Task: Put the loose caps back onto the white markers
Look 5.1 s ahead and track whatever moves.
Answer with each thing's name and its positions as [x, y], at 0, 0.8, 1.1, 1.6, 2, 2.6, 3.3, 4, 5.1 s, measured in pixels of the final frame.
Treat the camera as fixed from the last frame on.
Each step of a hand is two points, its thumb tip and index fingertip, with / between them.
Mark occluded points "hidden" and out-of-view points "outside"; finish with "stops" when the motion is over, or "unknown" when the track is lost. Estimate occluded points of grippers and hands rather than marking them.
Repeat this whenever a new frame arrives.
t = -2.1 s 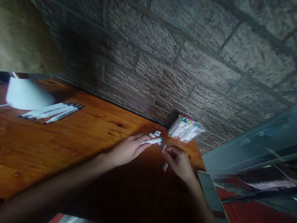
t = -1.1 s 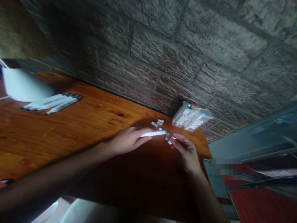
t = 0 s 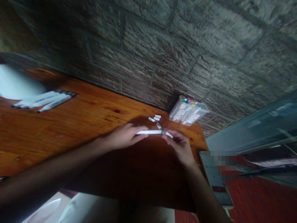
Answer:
white marker with teal band: [150, 132] [149, 136] [148, 137] [147, 138] [147, 138] [147, 139] [147, 139] [147, 140] [150, 134]
white marker cap: [169, 134] [164, 138] [162, 140] [162, 140] [162, 140] [161, 141] [161, 141] [161, 142] [169, 134]
right hand: [164, 137]/[164, 132] [160, 141]/[157, 136] [158, 144]/[155, 139] [157, 144]/[155, 140] [157, 144]/[155, 140] [157, 144]/[155, 141] [157, 143]/[154, 141] [157, 143]/[155, 141] [165, 133]/[163, 132]

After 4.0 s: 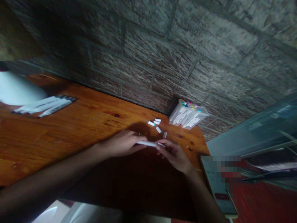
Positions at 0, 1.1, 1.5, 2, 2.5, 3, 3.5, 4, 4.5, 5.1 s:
white marker with teal band: [147, 143] [150, 137] [152, 136] [150, 144] [150, 137] [152, 136] [152, 135] [151, 136] [153, 144] [154, 143]
white marker cap: [161, 145] [169, 137] [171, 136] [166, 142] [167, 139] [169, 139] [170, 138] [170, 139] [172, 148] [182, 148]
left hand: [143, 145]/[147, 143] [146, 140]/[147, 138] [146, 140]/[149, 136] [147, 147]/[151, 145] [147, 142]/[150, 138] [147, 140]/[152, 135] [147, 139]/[152, 134] [147, 141]/[153, 135] [149, 147]/[154, 142] [149, 145]/[152, 141]
right hand: [157, 146]/[155, 144] [165, 136]/[163, 135] [171, 133]/[165, 136] [168, 137]/[163, 138] [171, 135]/[164, 138] [171, 135]/[167, 144] [173, 133]/[169, 146] [172, 135]/[166, 143] [175, 134]/[162, 144] [182, 129]/[172, 137]

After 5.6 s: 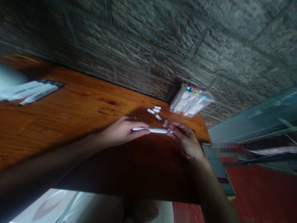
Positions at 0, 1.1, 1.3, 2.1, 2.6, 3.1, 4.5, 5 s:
white marker with teal band: [151, 130] [152, 134] [152, 133] [152, 137] [151, 134] [150, 133] [151, 138] [152, 139]
white marker cap: [170, 131] [168, 136] [168, 137] [167, 141] [167, 141] [165, 140] hidden hidden
left hand: [148, 134]/[150, 130] [148, 137]/[151, 133] [148, 136]/[151, 132] [148, 139]/[152, 136] [148, 137]/[152, 134] [148, 136]/[151, 134] [148, 140]/[151, 138] [148, 140]/[152, 138]
right hand: [170, 128]/[170, 126] [166, 130]/[166, 129] [166, 130]/[165, 129] [167, 128]/[161, 126] [165, 131]/[159, 129] [164, 132]/[160, 130] [164, 131]/[157, 130] [165, 131]/[157, 130]

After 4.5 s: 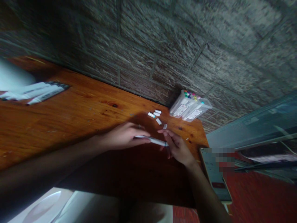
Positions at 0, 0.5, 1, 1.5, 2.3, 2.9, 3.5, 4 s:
right hand: [164, 133]/[158, 132] [166, 134]/[158, 132] [166, 133]/[158, 130] [163, 134]/[157, 132] [158, 141]/[152, 142] [160, 137]/[154, 137] [160, 138]/[154, 138] [163, 134]/[154, 136]

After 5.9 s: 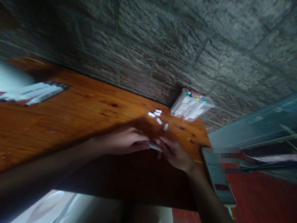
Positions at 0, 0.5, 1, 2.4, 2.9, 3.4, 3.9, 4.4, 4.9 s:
white marker with teal band: [150, 144] [152, 141] [150, 132] [151, 131] [151, 132] [149, 135] [150, 142] [150, 146] [150, 148]
white marker cap: hidden hidden [171, 137] [170, 134] [171, 135] [165, 137] hidden hidden hidden
left hand: [147, 147]/[150, 148] [149, 144]/[151, 144] [147, 135]/[147, 133] [147, 135]/[148, 133] [148, 136]/[149, 135] [147, 138]/[149, 139] [148, 145]/[150, 145] [148, 148]/[150, 150] [148, 150]/[148, 151]
right hand: [157, 142]/[152, 149] [162, 134]/[156, 137] [167, 136]/[165, 133] [170, 135]/[165, 130] [171, 133]/[165, 134] [163, 139]/[160, 137] [161, 137]/[155, 143] [160, 141]/[154, 141] [162, 140]/[156, 143]

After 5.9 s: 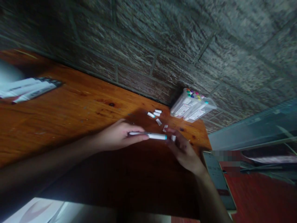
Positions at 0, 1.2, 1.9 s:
white marker cap: [174, 138] [168, 142] [167, 142]
right hand: [167, 138]/[165, 130] [163, 145]/[158, 136] [163, 145]/[158, 138]

